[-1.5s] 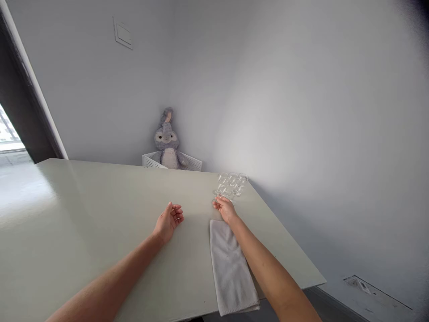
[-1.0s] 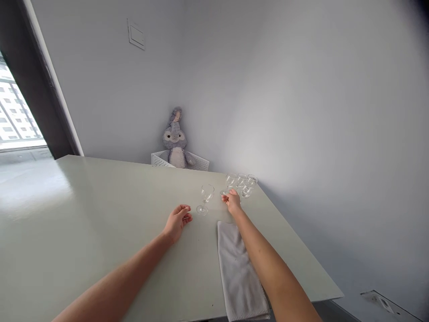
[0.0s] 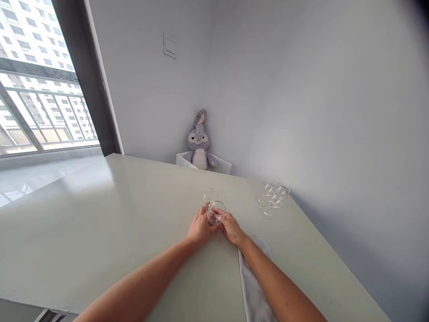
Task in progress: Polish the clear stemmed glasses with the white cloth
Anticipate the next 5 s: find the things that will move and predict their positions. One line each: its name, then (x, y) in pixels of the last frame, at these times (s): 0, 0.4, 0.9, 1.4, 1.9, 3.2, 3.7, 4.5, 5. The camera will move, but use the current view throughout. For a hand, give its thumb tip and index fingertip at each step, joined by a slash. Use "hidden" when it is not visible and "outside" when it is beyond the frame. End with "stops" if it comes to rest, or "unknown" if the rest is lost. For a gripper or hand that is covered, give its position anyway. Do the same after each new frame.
clear stemmed glass: (209, 198) (203, 200) (170, 184) (150, 180) stops
clear stemmed glass: (216, 213) (211, 212) (175, 191) (153, 188) (147, 191) stops
clear stemmed glass: (264, 197) (264, 197) (264, 197) (264, 197) (264, 197) (168, 192) (165, 185) stops
clear stemmed glass: (273, 202) (273, 202) (273, 202) (273, 202) (273, 202) (273, 202) (269, 196) (185, 197) (167, 189)
left hand: (217, 225)/(218, 214) (213, 220)/(215, 215) (176, 200)/(178, 193) (157, 194)/(160, 191) (155, 200)/(157, 197) (141, 211)/(136, 203) (133, 208)/(125, 204) (135, 209)/(129, 205) (137, 208)/(132, 204)
right hand: (216, 215)/(210, 209) (217, 214)/(211, 209) (219, 213)/(214, 210) (218, 213)/(214, 211) (272, 224)/(268, 222) (168, 198)/(168, 191) (258, 202)/(260, 200) (180, 203)/(181, 199) (162, 198)/(163, 194)

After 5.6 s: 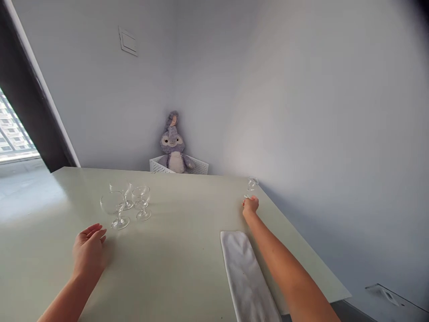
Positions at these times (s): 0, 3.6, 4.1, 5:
white cloth: (247, 277) (247, 277) (213, 249) (176, 218)
clear stemmed glass: (251, 189) hidden (149, 218) (149, 218)
right hand: (244, 199)/(250, 194) (185, 229)/(181, 220) unknown

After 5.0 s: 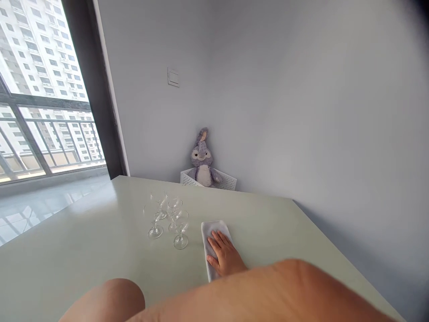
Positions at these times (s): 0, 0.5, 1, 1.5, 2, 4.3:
white cloth: (216, 243) (229, 220) (289, 235) (295, 272) (272, 286) (229, 261)
clear stemmed glass: (180, 230) (180, 230) (180, 230) (179, 228) (199, 221) (217, 229)
right hand: (209, 256)/(208, 238) (221, 216)/(222, 209) (279, 227)/(281, 221) (285, 269)/(280, 253) (264, 257)/(260, 252) (232, 248)/(228, 249)

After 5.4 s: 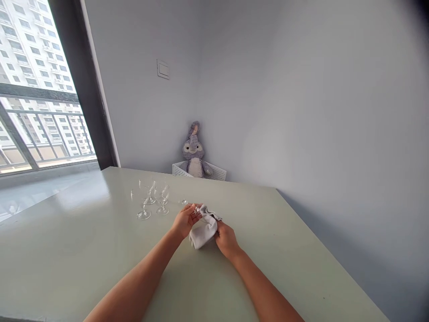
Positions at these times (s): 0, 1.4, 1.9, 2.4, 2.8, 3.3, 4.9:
white cloth: (204, 229) (220, 226) (228, 224) (208, 241) (199, 258) (199, 258) (192, 258)
clear stemmed glass: (198, 211) (213, 221) (218, 219) (197, 195) (208, 204) (229, 202) (263, 197)
left hand: (195, 205)/(197, 206) (214, 229)/(215, 214) (210, 221)/(212, 210) (193, 205)/(192, 197) (201, 214)/(202, 199) (210, 228)/(213, 207) unknown
right hand: (214, 230)/(208, 227) (225, 222)/(215, 216) (224, 219)/(221, 220) (211, 230)/(209, 231) (212, 224)/(210, 217) (223, 206)/(222, 212) (198, 227)/(205, 239)

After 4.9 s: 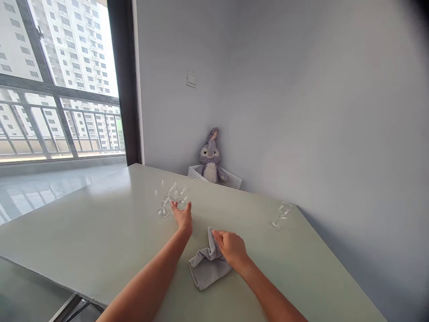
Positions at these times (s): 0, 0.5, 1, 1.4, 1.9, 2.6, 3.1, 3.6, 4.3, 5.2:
white cloth: (209, 263) (216, 263) (234, 248) (231, 253) (236, 254) (237, 249) (235, 248) (236, 240) (242, 229) (233, 250)
clear stemmed glass: hidden (201, 204) (224, 221) (224, 222) (229, 226) (230, 224) (230, 225) (224, 225) (225, 222) (208, 213)
right hand: (214, 232)/(219, 246) (223, 234)/(228, 240) (245, 231)/(238, 238) (229, 240)/(226, 236) (240, 231)/(234, 231) (243, 230)/(237, 231) (244, 230)/(236, 231) (231, 244)/(224, 241) (229, 248)/(223, 234) (228, 240)/(226, 243)

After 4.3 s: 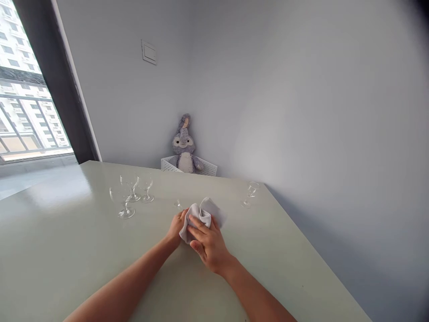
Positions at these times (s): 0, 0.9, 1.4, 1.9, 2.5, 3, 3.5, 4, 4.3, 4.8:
white cloth: (201, 218) (197, 242) (203, 256) (203, 256) (203, 256) (203, 256) (203, 256) (178, 231) (208, 228) (199, 222)
clear stemmed glass: (146, 190) (146, 190) (146, 190) (146, 190) (146, 190) (146, 190) (146, 190) (152, 190) (178, 195) (194, 205)
clear stemmed glass: (188, 214) (174, 207) (190, 245) (193, 238) (242, 194) (247, 192) (243, 193) stops
right hand: (196, 239)/(190, 225) (198, 230)/(197, 233) (208, 226)/(203, 217) (207, 226)/(207, 229) (236, 203)/(235, 206) (239, 201)/(239, 202) (237, 214)/(235, 210) (184, 236)/(182, 242) (223, 205)/(224, 213) (205, 216)/(201, 206)

